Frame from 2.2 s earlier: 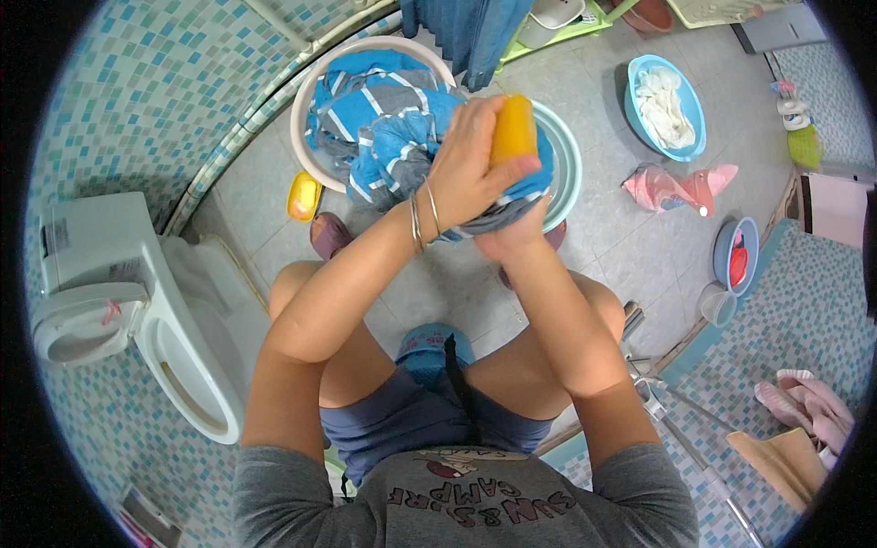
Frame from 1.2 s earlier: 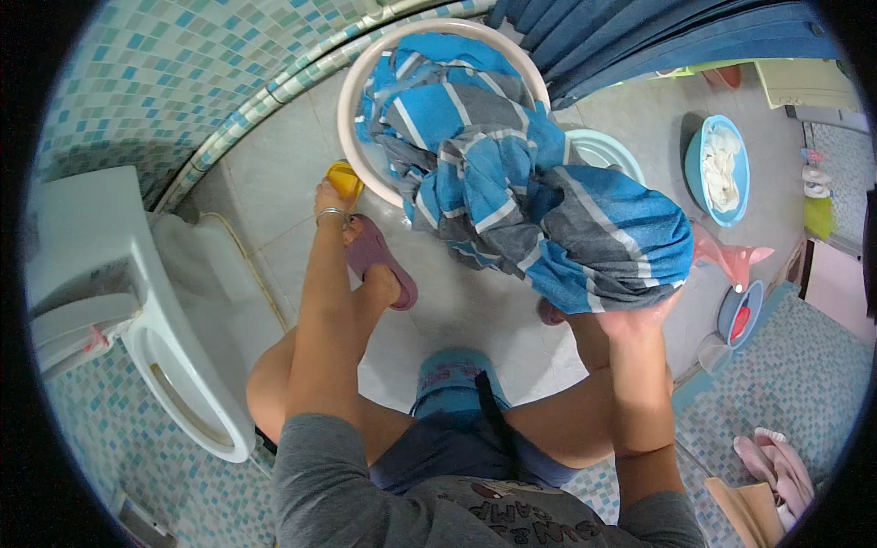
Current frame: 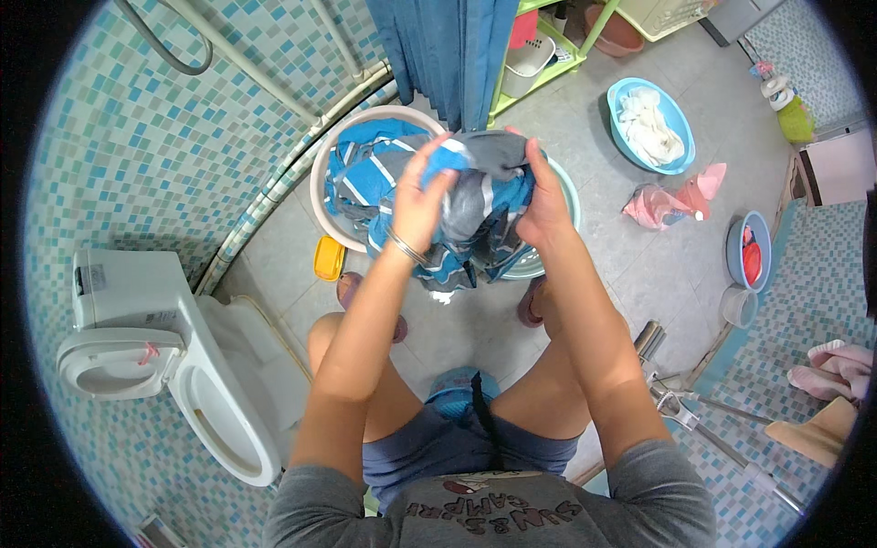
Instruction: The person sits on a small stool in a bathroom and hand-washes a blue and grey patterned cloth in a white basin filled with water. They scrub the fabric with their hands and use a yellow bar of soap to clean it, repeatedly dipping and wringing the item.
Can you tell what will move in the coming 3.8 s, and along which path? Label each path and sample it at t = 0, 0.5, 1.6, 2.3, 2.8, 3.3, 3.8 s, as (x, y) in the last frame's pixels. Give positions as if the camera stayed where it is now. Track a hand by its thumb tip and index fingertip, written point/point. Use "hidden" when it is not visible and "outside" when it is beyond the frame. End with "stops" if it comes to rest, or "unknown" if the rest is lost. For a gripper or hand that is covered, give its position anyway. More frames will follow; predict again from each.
blue and grey patterned cloth: (438, 199) (404, 190) (395, 198) (398, 193) (392, 195) (402, 191) (397, 195)
left hand: (455, 171)/(451, 142) (501, 199)/(487, 195) (461, 169)/(456, 175) (484, 191)/(473, 202) (474, 179)/(464, 182) (508, 213)/(500, 220) (452, 164)/(446, 172)
right hand: (537, 141)/(505, 140) (496, 193)/(471, 192) (478, 186)/(462, 195) (482, 186)/(470, 197) (482, 195)/(463, 198) (490, 175)/(480, 186) (475, 189)/(460, 195)

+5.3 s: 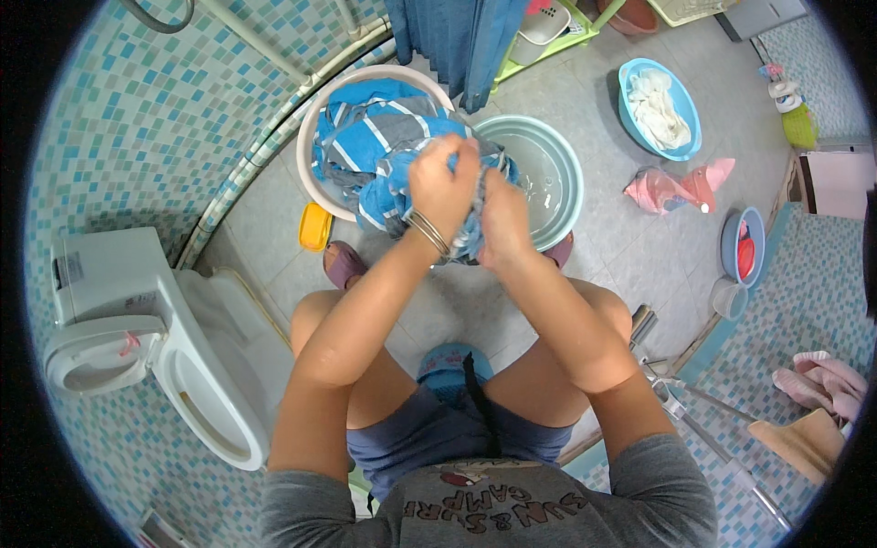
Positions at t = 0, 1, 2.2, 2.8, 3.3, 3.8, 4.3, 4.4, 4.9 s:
blue and grey patterned cloth: (396, 166) (449, 173) (412, 160) (400, 163) (439, 168) (412, 159) (454, 161) (440, 161) (436, 151)
left hand: (474, 156)/(468, 161) (454, 154)/(456, 125) (529, 190)/(518, 177) (478, 150)/(468, 155) (435, 98)/(443, 117) (515, 176)/(508, 170) (472, 152)/(446, 160) (473, 154)/(485, 182) (485, 166)/(486, 153)
right hand: (486, 168)/(471, 177) (562, 128)/(523, 128) (522, 163)/(509, 164) (483, 160)/(470, 174) (518, 136)/(483, 140) (506, 161)/(485, 164) (577, 119)/(555, 122) (566, 114)/(545, 129) (459, 204)/(454, 173)

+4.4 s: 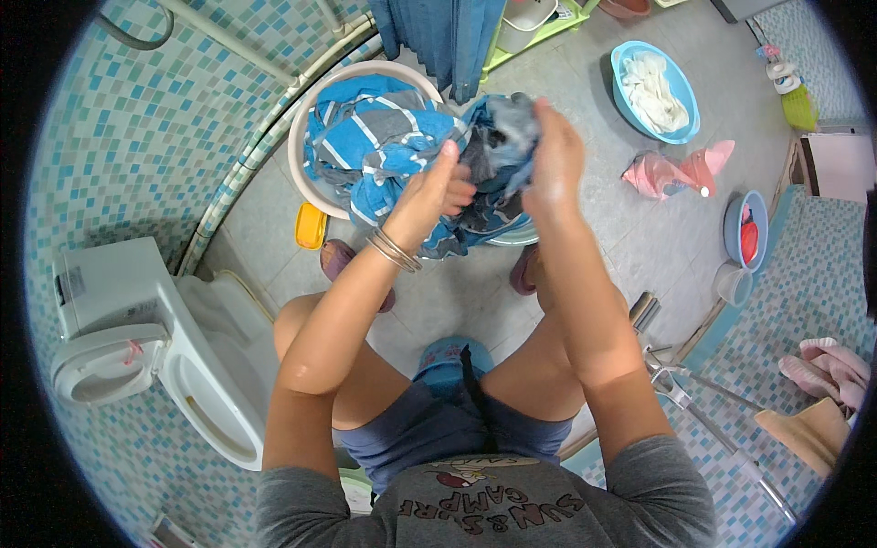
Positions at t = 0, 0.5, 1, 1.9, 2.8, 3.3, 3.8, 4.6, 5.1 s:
blue and grey patterned cloth: (418, 156) (411, 147) (411, 155) (427, 163) (393, 156) (391, 157) (415, 159) (422, 158) (391, 153)
left hand: (450, 147)/(468, 175) (461, 158)/(465, 145) (391, 151)/(403, 107) (414, 162)/(408, 143) (483, 177)/(474, 167) (477, 172)/(473, 170) (434, 188)/(452, 168) (421, 137)/(439, 132) (492, 158)/(486, 145)
right hand: (544, 99)/(524, 116) (437, 199)/(431, 168) (496, 177)/(491, 151) (519, 115)/(495, 121) (476, 152)/(468, 170) (466, 156)/(453, 170) (483, 163)/(504, 181) (526, 153)/(513, 146) (493, 146)/(480, 147)

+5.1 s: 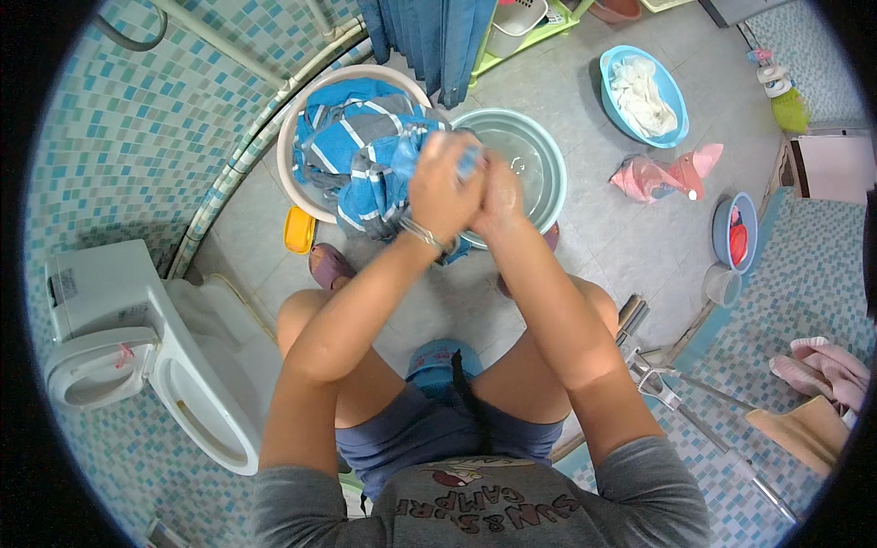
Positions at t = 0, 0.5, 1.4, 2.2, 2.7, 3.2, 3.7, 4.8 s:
blue and grey patterned cloth: (380, 156) (385, 159) (409, 165) (401, 159) (383, 159) (416, 169) (368, 166) (364, 160)
left hand: (480, 162)/(475, 149) (498, 188)/(485, 181) (413, 112)/(403, 104) (360, 122)/(365, 112) (336, 117)/(368, 118) (402, 215)/(396, 186) (422, 127)/(410, 111) (450, 144)/(436, 145)
right hand: (481, 150)/(468, 150) (468, 162)/(457, 164) (434, 190)/(448, 188) (475, 198)/(479, 167) (444, 210)/(457, 131) (518, 140)/(494, 114) (445, 150)/(428, 153) (457, 144)/(444, 160)

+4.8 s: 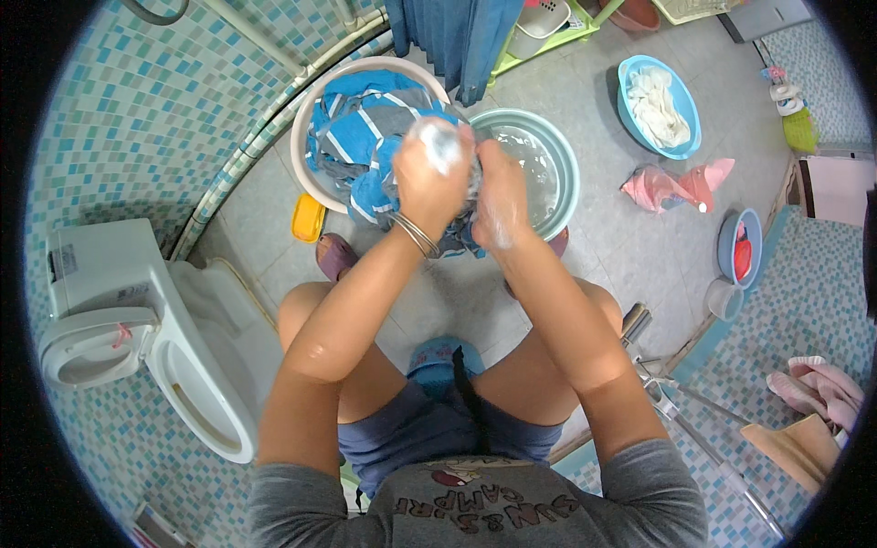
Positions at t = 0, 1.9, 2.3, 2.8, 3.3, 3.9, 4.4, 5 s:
blue and grey patterned cloth: (384, 151) (438, 152) (461, 153) (425, 156) (454, 145) (408, 153) (385, 155) (397, 149)
left hand: (473, 141)/(458, 141) (430, 109)/(434, 105) (439, 180)/(439, 149) (425, 129)/(430, 120) (455, 121)/(451, 73) (538, 197)/(514, 170) (460, 108)/(442, 103) (526, 191)/(506, 183)
right hand: (478, 141)/(465, 156) (510, 155)/(520, 117) (578, 121)/(557, 110) (495, 200)/(495, 158) (550, 122)/(526, 110) (522, 134)/(496, 133) (480, 138)/(452, 139) (499, 141)/(475, 142)

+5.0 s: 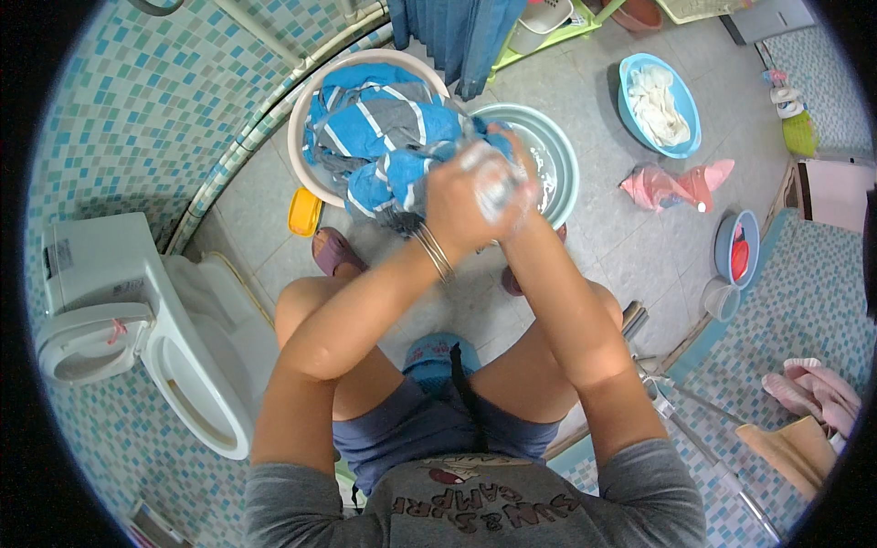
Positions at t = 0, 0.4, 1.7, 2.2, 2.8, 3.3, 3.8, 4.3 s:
blue and grey patterned cloth: (396, 144) (444, 157) (382, 145) (453, 160) (383, 150) (437, 158) (445, 155) (400, 150)
left hand: (525, 187)/(505, 178) (459, 161)/(461, 159) (482, 147)/(473, 141) (443, 201)/(445, 170) (446, 106)/(431, 121) (426, 114)/(380, 88) (418, 124)/(421, 116) (446, 120)/(428, 83)
right hand: (498, 137)/(474, 138) (554, 129)/(532, 115) (484, 133)/(470, 139) (614, 110)/(588, 102) (467, 141)/(447, 146) (535, 115)/(514, 121) (573, 108)/(547, 109) (472, 135)/(450, 137)

